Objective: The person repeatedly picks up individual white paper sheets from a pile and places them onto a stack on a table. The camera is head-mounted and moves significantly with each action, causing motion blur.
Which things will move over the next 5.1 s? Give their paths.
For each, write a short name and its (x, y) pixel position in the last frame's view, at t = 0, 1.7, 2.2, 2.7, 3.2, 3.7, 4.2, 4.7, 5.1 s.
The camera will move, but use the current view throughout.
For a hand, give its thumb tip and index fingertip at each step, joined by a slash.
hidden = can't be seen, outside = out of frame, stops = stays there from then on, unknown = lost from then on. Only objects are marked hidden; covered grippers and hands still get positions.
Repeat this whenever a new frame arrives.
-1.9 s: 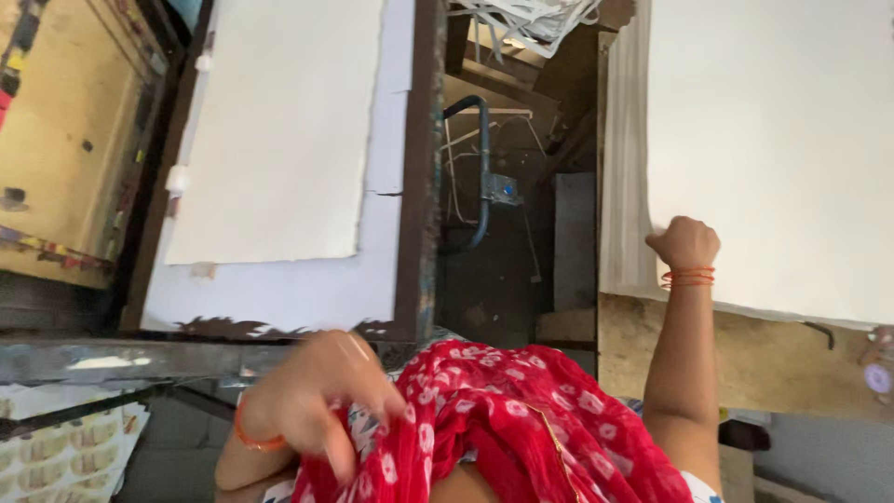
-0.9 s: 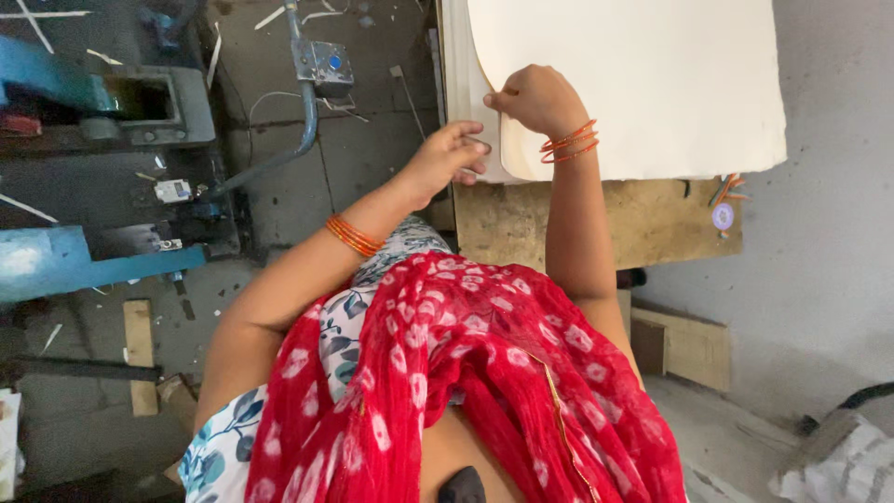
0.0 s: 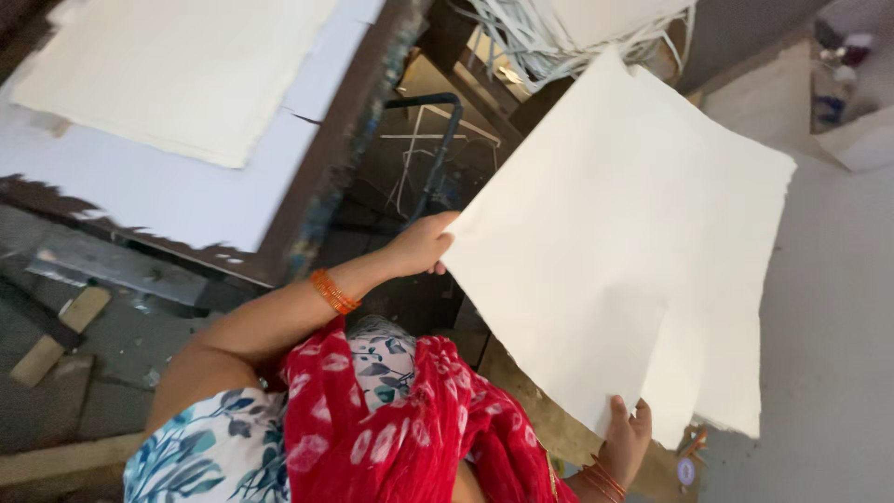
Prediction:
white paper sheet: (580, 245) (207, 45) (207, 45) (207, 45) (207, 45) (207, 45) hidden hidden hidden
white paper sheet: (726, 258) (683, 282) (672, 338) (684, 342) (678, 245) (617, 272) (612, 250) (605, 234) (592, 241)
right hand: (618, 398)/(629, 396) (588, 299)/(602, 304) (586, 291)/(606, 304) (601, 290)/(613, 305) (640, 316)/(644, 308) (645, 435)/(668, 444) (519, 335)/(542, 308) (615, 364)/(643, 362) (644, 410)/(657, 406)

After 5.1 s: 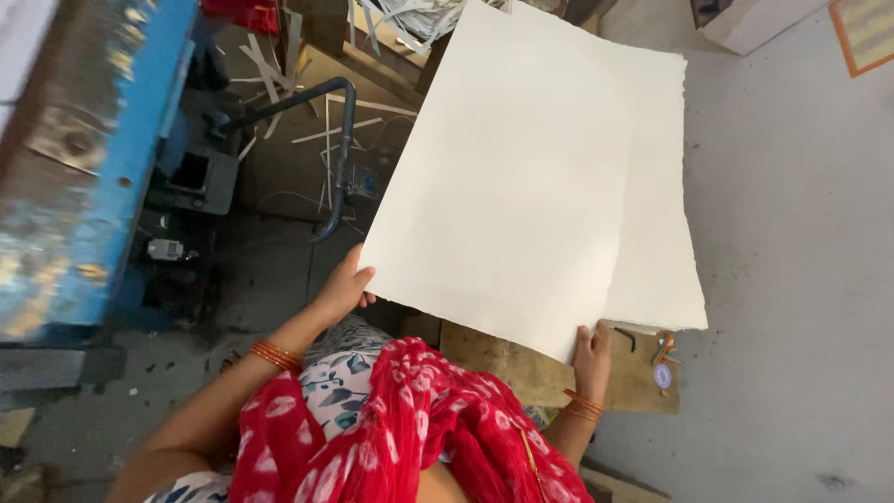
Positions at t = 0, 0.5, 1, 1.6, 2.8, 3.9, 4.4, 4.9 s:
white paper sheet: (506, 182) (515, 201) (515, 165) (285, 1) (131, 46) hidden hidden hidden
white paper sheet: (654, 196) (654, 196) (654, 196) (654, 196) (654, 196) (589, 240) (578, 216) (575, 191)
left hand: (373, 264)/(376, 241) (376, 239)/(385, 212) (368, 196)/(380, 160) outside outside (344, 246)/(354, 226) (500, 266)/(500, 258) (492, 259)/(503, 251)
right hand: (590, 327)/(602, 319) (583, 343)/(588, 330) (583, 310)/(596, 289) (449, 164)/(455, 132) (486, 189)/(509, 194) (501, 236)/(514, 240) (490, 231)/(504, 234) (507, 225)/(517, 228)

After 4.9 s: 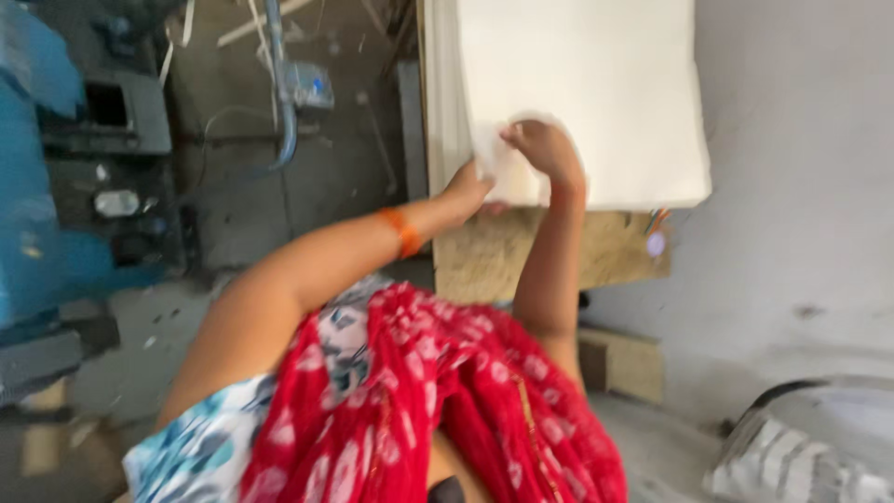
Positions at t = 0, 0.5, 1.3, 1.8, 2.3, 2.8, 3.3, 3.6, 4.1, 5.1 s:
white paper sheet: (587, 91) (474, 46) outside outside hidden hidden hidden hidden hidden hidden
white paper sheet: hidden (682, 36) (682, 36) outside (642, 81) (612, 16) (602, 89) (602, 91) (600, 98) (586, 50)
left hand: (492, 183)/(503, 170) (287, 111)/(305, 83) outside unknown
right hand: (504, 140)/(516, 140) (557, 218)/(557, 209) (184, 93)/(183, 87) (417, 73)/(425, 17) (534, 101)/(547, 92) (498, 97)/(506, 77) (500, 97)/(495, 72) (493, 96)/(490, 74) (479, 98)/(472, 80) (466, 99)/(447, 88)

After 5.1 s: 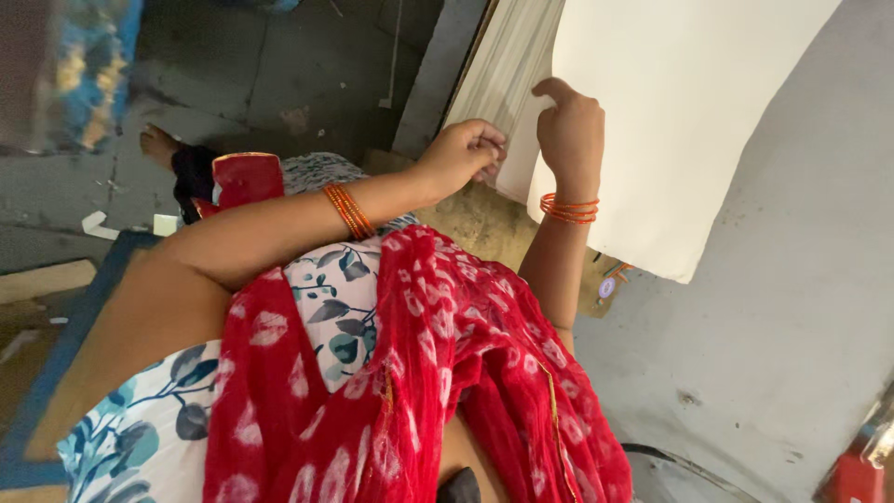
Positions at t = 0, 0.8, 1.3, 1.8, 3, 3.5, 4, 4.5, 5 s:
white paper sheet: (670, 112) (673, 109) (667, 67) (583, 82) outside outside stops
white paper sheet: hidden hidden hidden (731, 149) (731, 149) (685, 119) (648, 161) (649, 162) (653, 143)
left hand: (496, 153)/(505, 144) (515, 147)/(523, 135) (531, 148)/(537, 124) (394, 121)/(399, 98) outside unknown
right hand: (558, 113)/(543, 90) (538, 113)/(550, 105) (567, 168)/(578, 154) (570, 278)/(583, 276) outside (566, 145)/(598, 150) (559, 136)/(574, 135) (537, 129)/(565, 124) (539, 110)/(565, 132)

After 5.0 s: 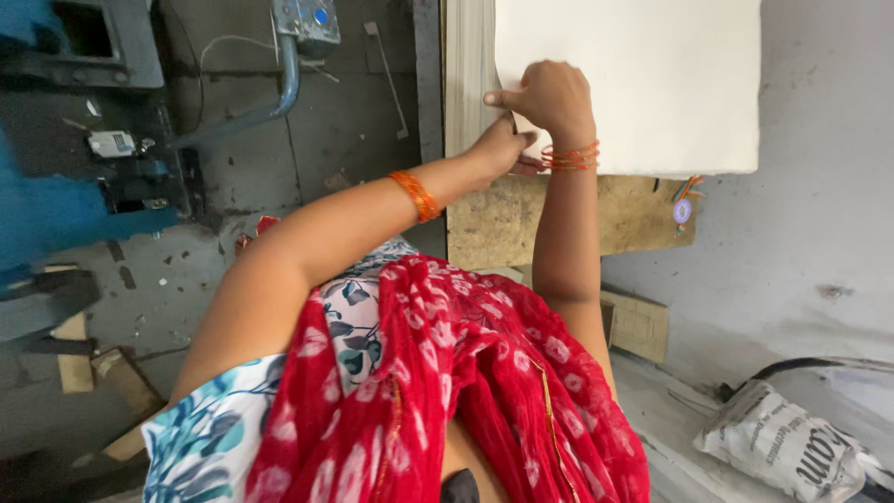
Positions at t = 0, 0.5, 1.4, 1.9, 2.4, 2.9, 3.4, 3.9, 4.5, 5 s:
white paper sheet: (631, 77) (482, 5) outside outside outside outside outside outside hidden hidden
white paper sheet: hidden outside outside (660, 36) (651, 104) (651, 95) (646, 36) outside outside outside
left hand: (531, 138)/(535, 121) (294, 54)/(320, 39) outside unknown
right hand: (498, 97)/(537, 104) (570, 201)/(581, 188) (268, 40)/(266, 18) (543, 96)/(571, 86) (537, 104)/(550, 103) (513, 111)/(531, 107) (544, 119)/(565, 94) (577, 166)/(595, 147) outside outside

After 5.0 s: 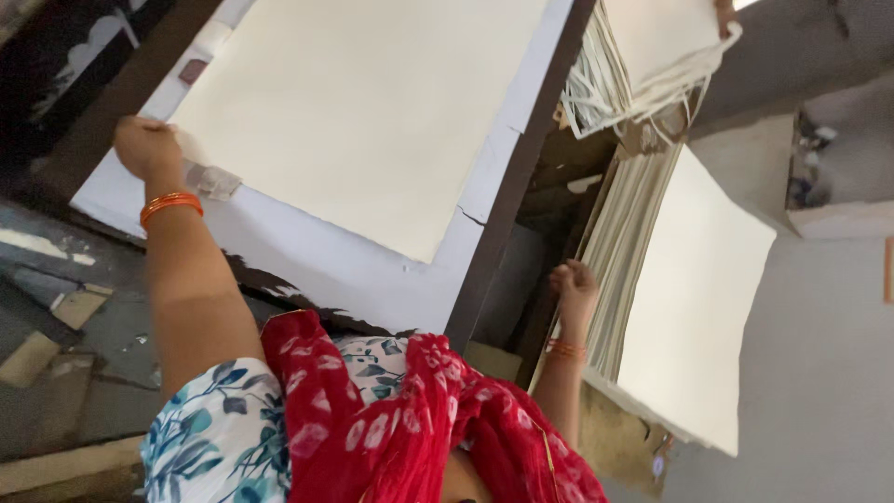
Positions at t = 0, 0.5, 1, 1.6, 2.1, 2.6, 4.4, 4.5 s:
white paper sheet: (363, 91) hidden hidden hidden hidden (388, 135) hidden hidden
white paper sheet: (694, 293) (717, 381) (712, 388) (721, 381) (708, 338) (615, 254) hidden hidden
white paper sheet: hidden hidden hidden hidden hidden (755, 329) (708, 383) (708, 387)
right hand: (564, 269)/(567, 265) (630, 353)/(645, 355) (625, 354)/(632, 353) (613, 346)/(623, 346) (666, 392)/(675, 393) (618, 379)/(626, 366) (636, 361)/(639, 360) (632, 358)/(635, 357)

